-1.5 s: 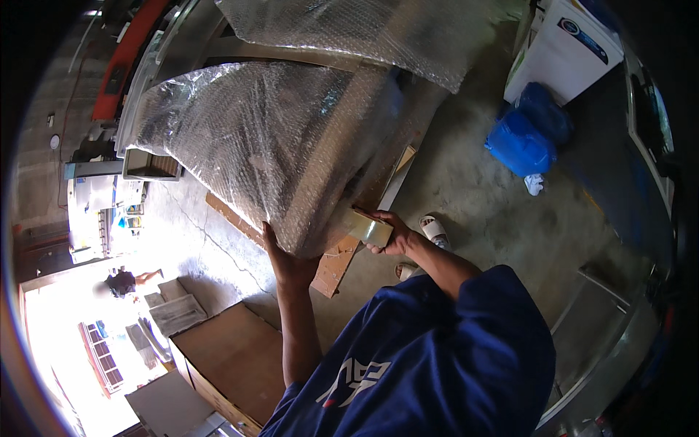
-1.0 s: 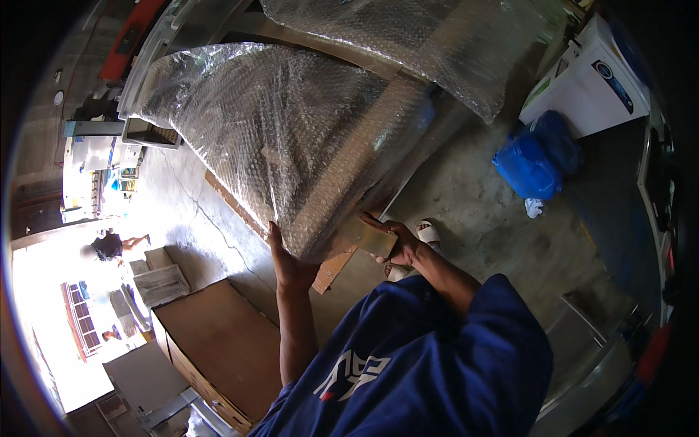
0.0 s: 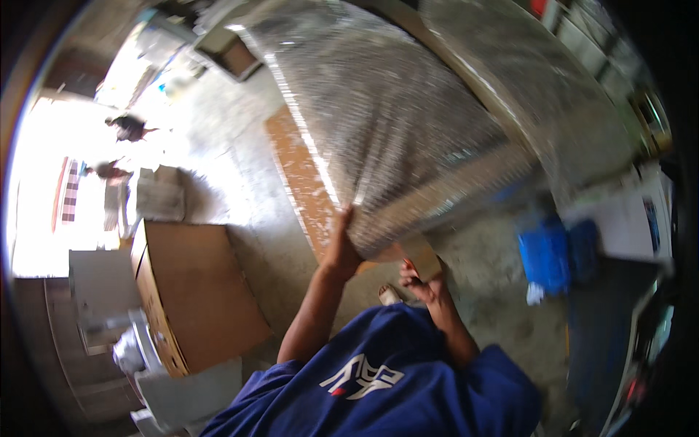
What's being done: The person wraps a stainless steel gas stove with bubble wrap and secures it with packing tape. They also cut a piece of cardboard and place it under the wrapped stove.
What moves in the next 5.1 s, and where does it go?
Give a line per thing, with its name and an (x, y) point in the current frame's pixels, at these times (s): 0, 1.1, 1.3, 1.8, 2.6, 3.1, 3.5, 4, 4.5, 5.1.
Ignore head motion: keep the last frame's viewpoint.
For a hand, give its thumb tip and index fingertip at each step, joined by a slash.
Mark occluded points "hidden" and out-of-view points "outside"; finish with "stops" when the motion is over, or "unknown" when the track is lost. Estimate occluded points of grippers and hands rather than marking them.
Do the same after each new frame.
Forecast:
packing tape dispenser: (419, 258) (430, 283) (427, 292) (427, 325) (412, 266) (399, 184) (449, 195) (491, 374) (527, 349) (574, 327)
left hand: (345, 204)/(371, 204) (358, 201)/(387, 207) (364, 211)/(388, 216) (385, 253)/(359, 217) (414, 219)/(336, 166) (408, 205)/(322, 171) (406, 190)/(330, 149) (393, 181)/(342, 129) (359, 148)/(312, 132) (347, 151)/(289, 145)
right hand: (428, 253)/(409, 255) (448, 285)/(421, 280) (453, 292)/(420, 285) (455, 324)/(422, 317) (456, 251)/(413, 248) (434, 166)/(393, 158) (498, 173)/(459, 154) (499, 384)/(504, 361) (539, 348)/(532, 325) (578, 324)/(574, 311)

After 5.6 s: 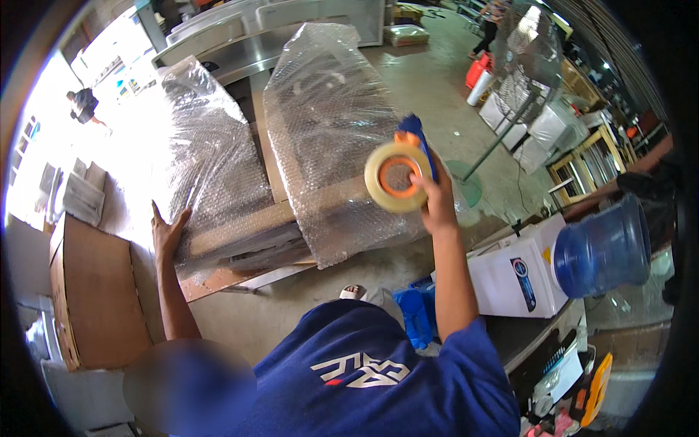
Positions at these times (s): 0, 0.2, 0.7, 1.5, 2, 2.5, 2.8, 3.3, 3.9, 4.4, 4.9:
packing tape dispenser: (399, 174) (365, 101) (338, 96) (346, 94) stops
bubble wrap sheet: (333, 142) (333, 142) (333, 142) (368, 150) (362, 158) (369, 142) (365, 137) (357, 134) (354, 136) (353, 137) (341, 152)
left hand: (189, 211)/(150, 201) (190, 209)/(153, 201) (309, 181)/(301, 147) (425, 192)/(435, 167) (423, 195)/(442, 178) (431, 190)/(435, 183) (428, 195)/(428, 188) (413, 191)/(416, 184) (414, 190)/(412, 189) (418, 192)/(417, 190) (358, 243)/(356, 233)
right hand: (416, 176)/(417, 148) (375, 101)/(373, 84) (337, 85)/(343, 85) (418, 232)/(442, 208) (415, 224)/(421, 215) (391, 226)/(398, 213) (365, 218)/(368, 210) (356, 218)/(361, 208) (381, 234)/(378, 243) (395, 194)/(386, 197) (411, 192)/(409, 200)

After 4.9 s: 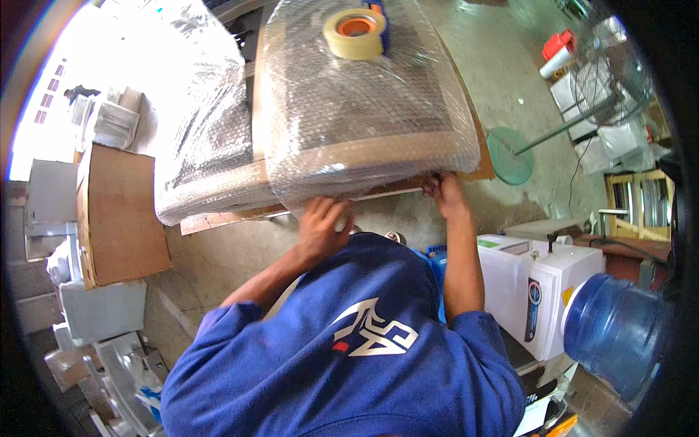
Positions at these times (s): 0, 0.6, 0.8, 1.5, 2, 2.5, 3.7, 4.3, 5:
bubble wrap sheet: (360, 98) (357, 98) (352, 94) (351, 62) (349, 64) (341, 90) (353, 115) (353, 102) (362, 110)
left hand: (352, 215)/(351, 204) (350, 218)/(346, 222) (396, 209)/(395, 213) (424, 122)/(426, 131) (383, 138)/(389, 142) (397, 202)/(399, 193) (419, 186)/(421, 187) (429, 174)/(429, 174) (433, 166)/(437, 164)
right hand: (437, 163)/(432, 172) (443, 181)/(442, 187) (424, 205)/(422, 210) (401, 205)/(398, 210) (459, 187)/(447, 190) (465, 75)/(456, 72) (434, 165)/(417, 150) (420, 155)/(414, 148) (325, 182)/(315, 179)

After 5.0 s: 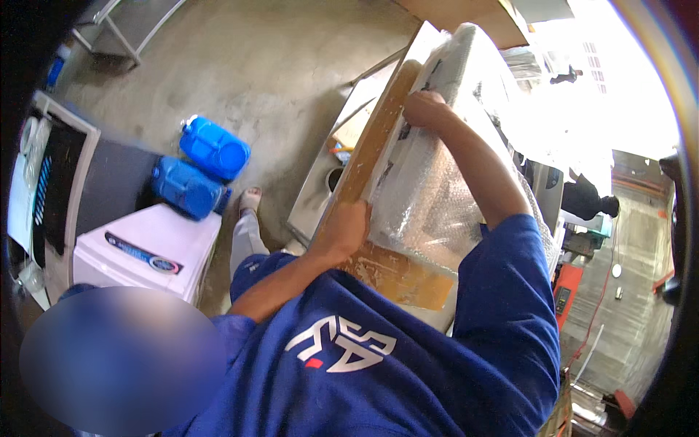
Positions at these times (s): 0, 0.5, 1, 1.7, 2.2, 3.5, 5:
packing tape dispenser: (498, 213) (498, 213) (498, 213) (492, 207) (490, 203) (354, 176) (358, 188)
bubble wrap sheet: (448, 180) (466, 181) (470, 194) (472, 204) (467, 202) (416, 200) (411, 189)
left hand: (367, 209)/(360, 217) (364, 203)/(359, 206) (362, 205)/(364, 206) (390, 225)/(370, 200) (391, 230)/(372, 204) (419, 246)/(383, 221) (419, 247)/(387, 220)
right hand: (409, 119)/(412, 117) (378, 224)/(387, 211) (376, 219)/(379, 202) (500, 210)/(481, 222) (495, 213)/(499, 213) (326, 179)/(330, 169) (329, 191)/(348, 188)

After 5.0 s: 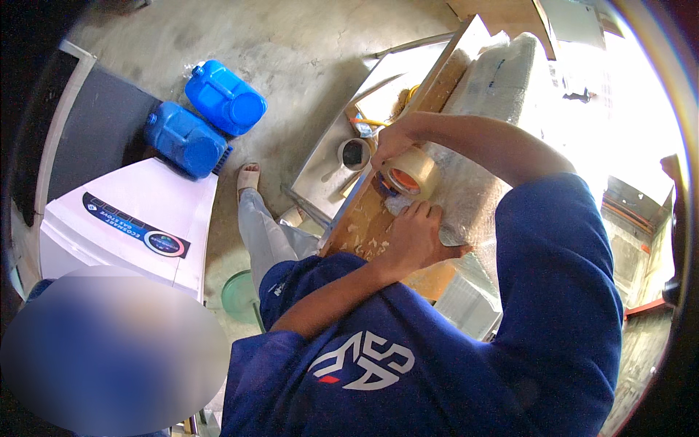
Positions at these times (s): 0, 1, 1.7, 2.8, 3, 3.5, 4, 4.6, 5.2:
packing tape dispenser: (406, 175) (388, 172) (413, 174) (449, 159) (445, 156) (415, 166) (418, 169) (420, 169) (428, 162)
bubble wrap sheet: (470, 191) (478, 207) (481, 202) (492, 197) (491, 195) (480, 199) (485, 203) stops
left hand: (468, 252)/(435, 216) (467, 254)/(434, 219) (467, 256)/(434, 223) (456, 254)/(437, 211) (451, 251)/(437, 212) (440, 239)/(436, 209) (356, 169)/(371, 177) (376, 172)/(386, 169) (389, 189)/(389, 184)
right hand: (375, 172)/(390, 171) (381, 181)/(391, 168) (379, 165)/(394, 167) (416, 150)/(422, 162) (410, 137)/(415, 148) (412, 134)/(402, 141) (410, 144)/(401, 151) (409, 156)/(397, 150) (406, 167)/(406, 150)

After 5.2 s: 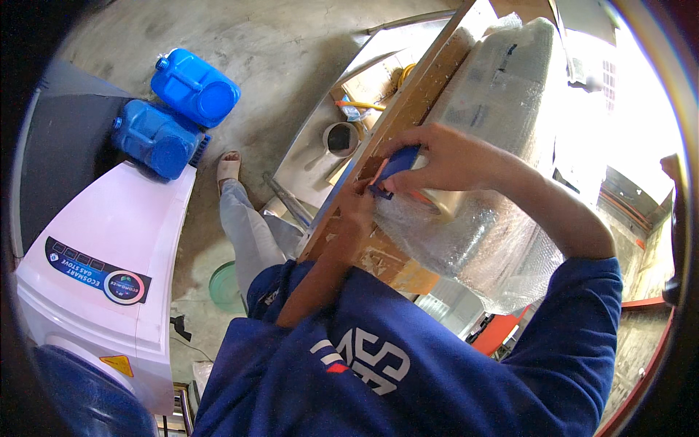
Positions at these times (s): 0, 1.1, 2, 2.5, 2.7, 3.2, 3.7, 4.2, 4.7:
packing tape dispenser: (417, 184) (474, 216) (462, 210) (516, 264) (531, 278) (514, 282) (509, 279) (521, 304) (529, 322)
bubble wrap sheet: (491, 224) (505, 246) (502, 240) (494, 177) (496, 168) (489, 187) stops
left hand: (376, 185)/(376, 180) (383, 203)/(381, 187) (407, 248)/(417, 216) (402, 236)/(413, 212) (396, 232)/(412, 211) (381, 197)/(375, 179) (394, 167)/(387, 159) (446, 278)/(483, 241) (434, 276)/(476, 247)
right hand: (390, 182)/(393, 155) (436, 199)/(442, 174) (419, 192)/(427, 163) (511, 290)/(508, 234) (531, 309)/(532, 262) (524, 310)/(522, 267) (512, 307)/(512, 273) (520, 323)/(522, 292) (512, 334)/(522, 311)

